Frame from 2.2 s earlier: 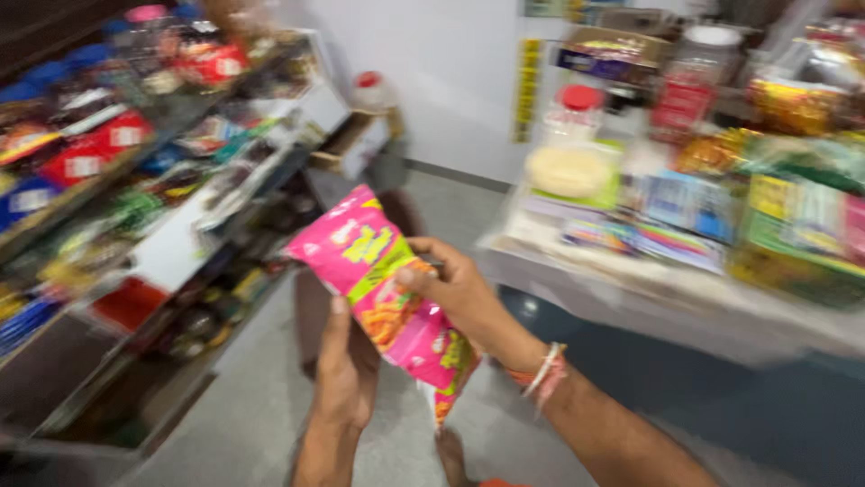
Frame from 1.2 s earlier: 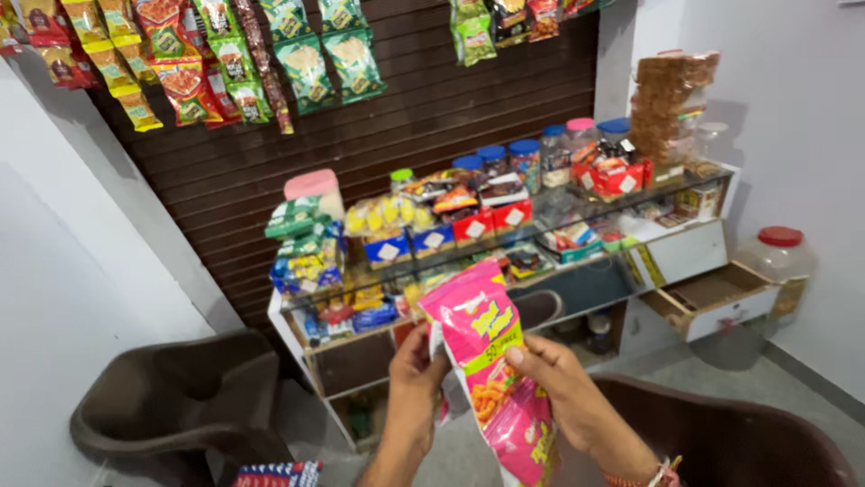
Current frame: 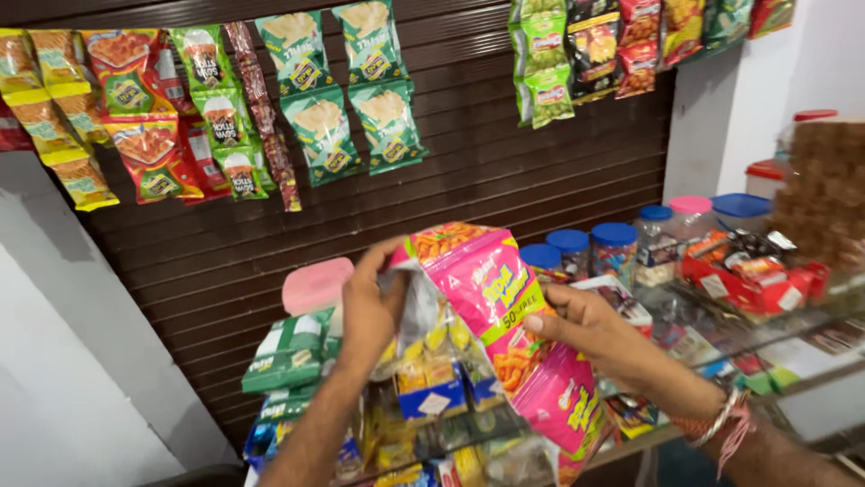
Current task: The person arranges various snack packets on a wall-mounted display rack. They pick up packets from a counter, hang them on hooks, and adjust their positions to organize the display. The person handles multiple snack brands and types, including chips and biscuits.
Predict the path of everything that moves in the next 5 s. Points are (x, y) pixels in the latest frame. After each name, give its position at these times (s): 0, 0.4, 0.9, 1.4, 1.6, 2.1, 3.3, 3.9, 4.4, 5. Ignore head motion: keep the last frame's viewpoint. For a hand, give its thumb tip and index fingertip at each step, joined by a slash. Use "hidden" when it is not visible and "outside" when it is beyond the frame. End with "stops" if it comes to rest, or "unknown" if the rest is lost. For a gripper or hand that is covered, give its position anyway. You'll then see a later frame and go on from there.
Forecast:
pink snack packet strip: (503, 325) (462, 215) (456, 157) (502, 141) (511, 143) (508, 117) (455, 12) (443, 34) (437, 39) (439, 23)
left hand: (405, 269)/(404, 238) (375, 182)/(376, 153) (393, 142)/(431, 136) (476, 99)/(487, 95) (496, 81)/(499, 87) (488, 62)/(491, 68) outside (387, 31)/(373, 0) (390, 37)/outside (392, 59)/(389, 19)
right hand: (531, 320)/(507, 303) (481, 212)/(471, 208) (478, 112)/(456, 117) (523, 79)/(507, 90) (549, 61)/(535, 73) (511, 100)/(507, 95) outside (447, 11)/(450, 1) (452, 32)/(449, 23) outside

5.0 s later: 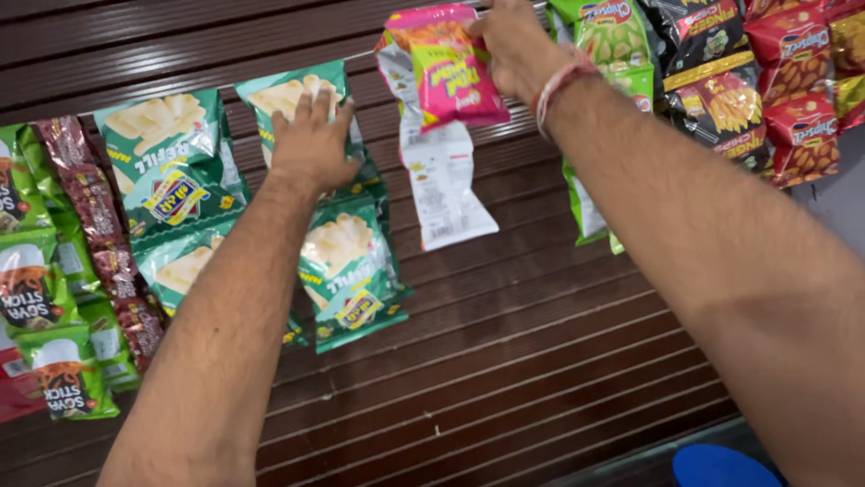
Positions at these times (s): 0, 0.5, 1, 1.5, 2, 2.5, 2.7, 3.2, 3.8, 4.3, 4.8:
pink snack packet strip: (439, 101) (436, 70) (444, 143) (447, 140) (447, 140) (447, 140) (447, 140) (447, 140) (447, 140) (447, 140) (439, 143)
light green Chipsez packet strip: (615, 74) (615, 74) (615, 74) (615, 74) (615, 74) (615, 74) (615, 74) (615, 74) (615, 74) (615, 74) (623, 126)
left hand: (357, 165)/(346, 100) (356, 184)/(350, 140) (369, 197)/(359, 165) (411, 232)/(406, 195) (456, 249)/(441, 222) (510, 305)/(489, 276) (520, 337)/(497, 308) (492, 416)/(466, 371) (535, 427)/(506, 379) (638, 318)/(596, 282) (447, 192)/(413, 189)
right hand: (466, 23)/(473, 15) outside (482, 181)/(478, 175) (489, 255)/(486, 240) (573, 261)/(565, 241) (592, 266)/(580, 233) (590, 286)/(573, 251) (645, 352)/(615, 299) (725, 324)/(687, 268) (726, 184)/(721, 127) (668, 159)/(677, 116)

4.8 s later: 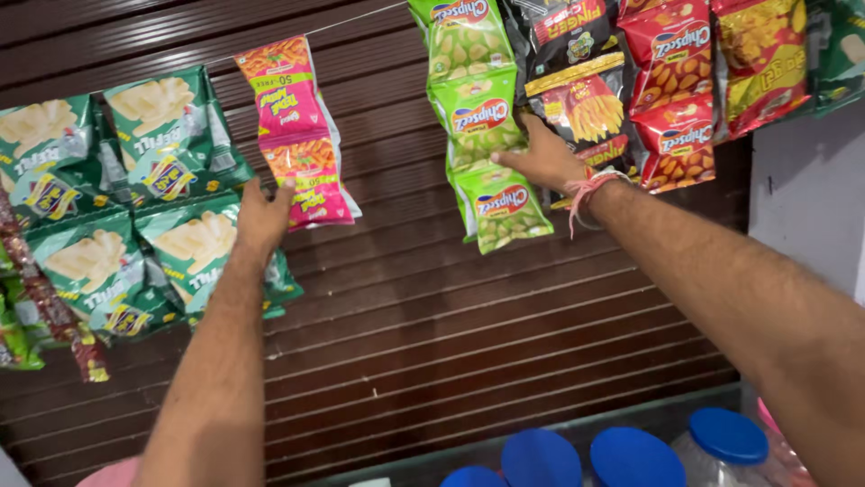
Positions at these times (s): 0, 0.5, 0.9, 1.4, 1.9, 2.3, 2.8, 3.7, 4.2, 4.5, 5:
pink snack packet strip: (295, 135) (307, 127) (305, 127) (309, 118) (317, 119) (322, 115) (320, 113) (321, 120) (315, 141) stops
light green Chipsez packet strip: (480, 119) (458, 114) (464, 130) stops
black finger chips packet strip: (574, 78) (574, 78) (592, 72) (579, 73) (569, 100) stops
red Chipsez packet strip: (669, 61) (669, 61) (669, 61) (669, 61) (693, 50) (650, 48) (673, 58) stops
yellow and red snack packet strip: (761, 47) (761, 47) (761, 47) (761, 47) (761, 47) (761, 47) (773, 30) (769, 15) (794, 20) stops
left hand: (292, 183)/(271, 178) (313, 171)/(328, 172) (312, 172)/(292, 193) (343, 171)/(305, 135) (401, 164)/(370, 124) (404, 169)/(376, 127) (405, 180)/(381, 138) (381, 201)/(357, 159) (415, 249)/(392, 205) (512, 396)/(496, 303) outside
right hand: (496, 159)/(521, 113) (465, 124)/(476, 75) (521, 89)/(557, 46) (609, 53)/(615, 11) (643, 69)/(644, 40) (629, 85)/(633, 40) (694, 70)/(714, 42) (682, 75)/(717, 28) (590, 149)/(595, 98) (534, 318)/(496, 239) outside

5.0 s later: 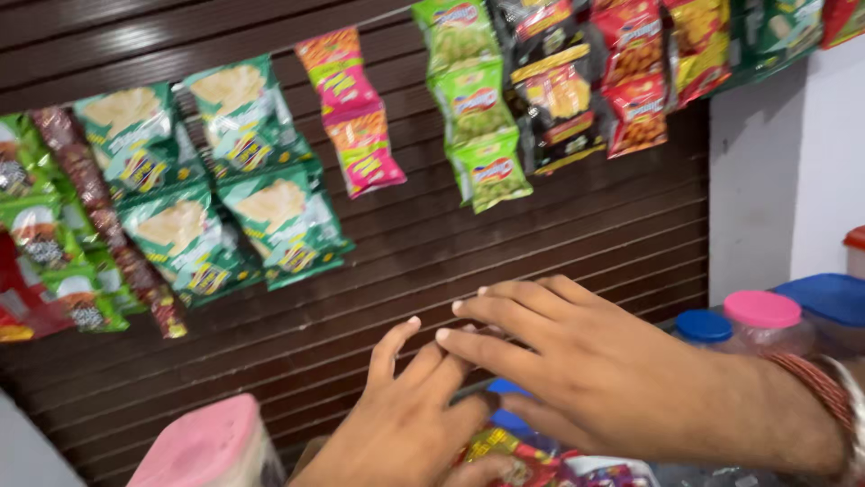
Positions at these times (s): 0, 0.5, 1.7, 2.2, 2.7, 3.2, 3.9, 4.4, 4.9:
left hand: (498, 465)/(477, 405) outside outside outside unknown
right hand: (512, 411)/(448, 331) outside outside outside unknown

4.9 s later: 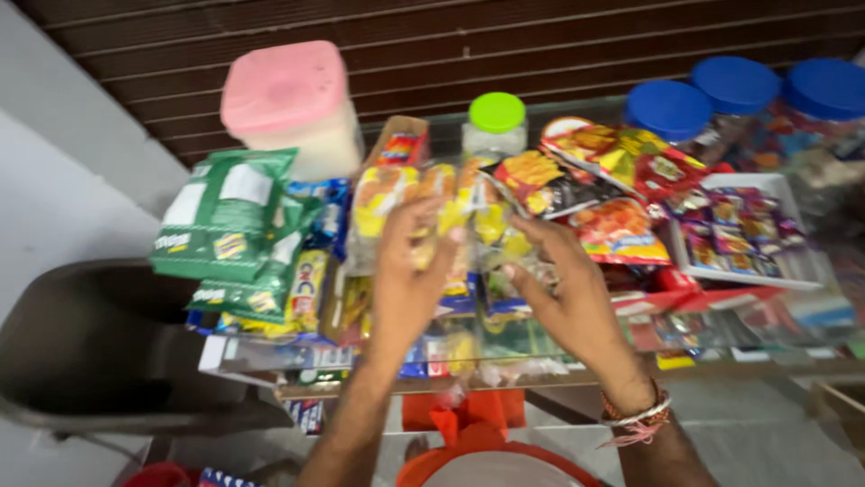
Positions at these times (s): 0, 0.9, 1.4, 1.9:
folded dark green Refill packets: (227, 216) (212, 219) (203, 226) (218, 259)
left hand: (452, 235)/(437, 204) (158, 244)/(190, 244) (161, 253)/(153, 235) (389, 336)/(389, 286)
right hand: (510, 273)/(516, 221) (249, 253)/(294, 232) (248, 271)/(288, 243) (458, 354)/(501, 308)

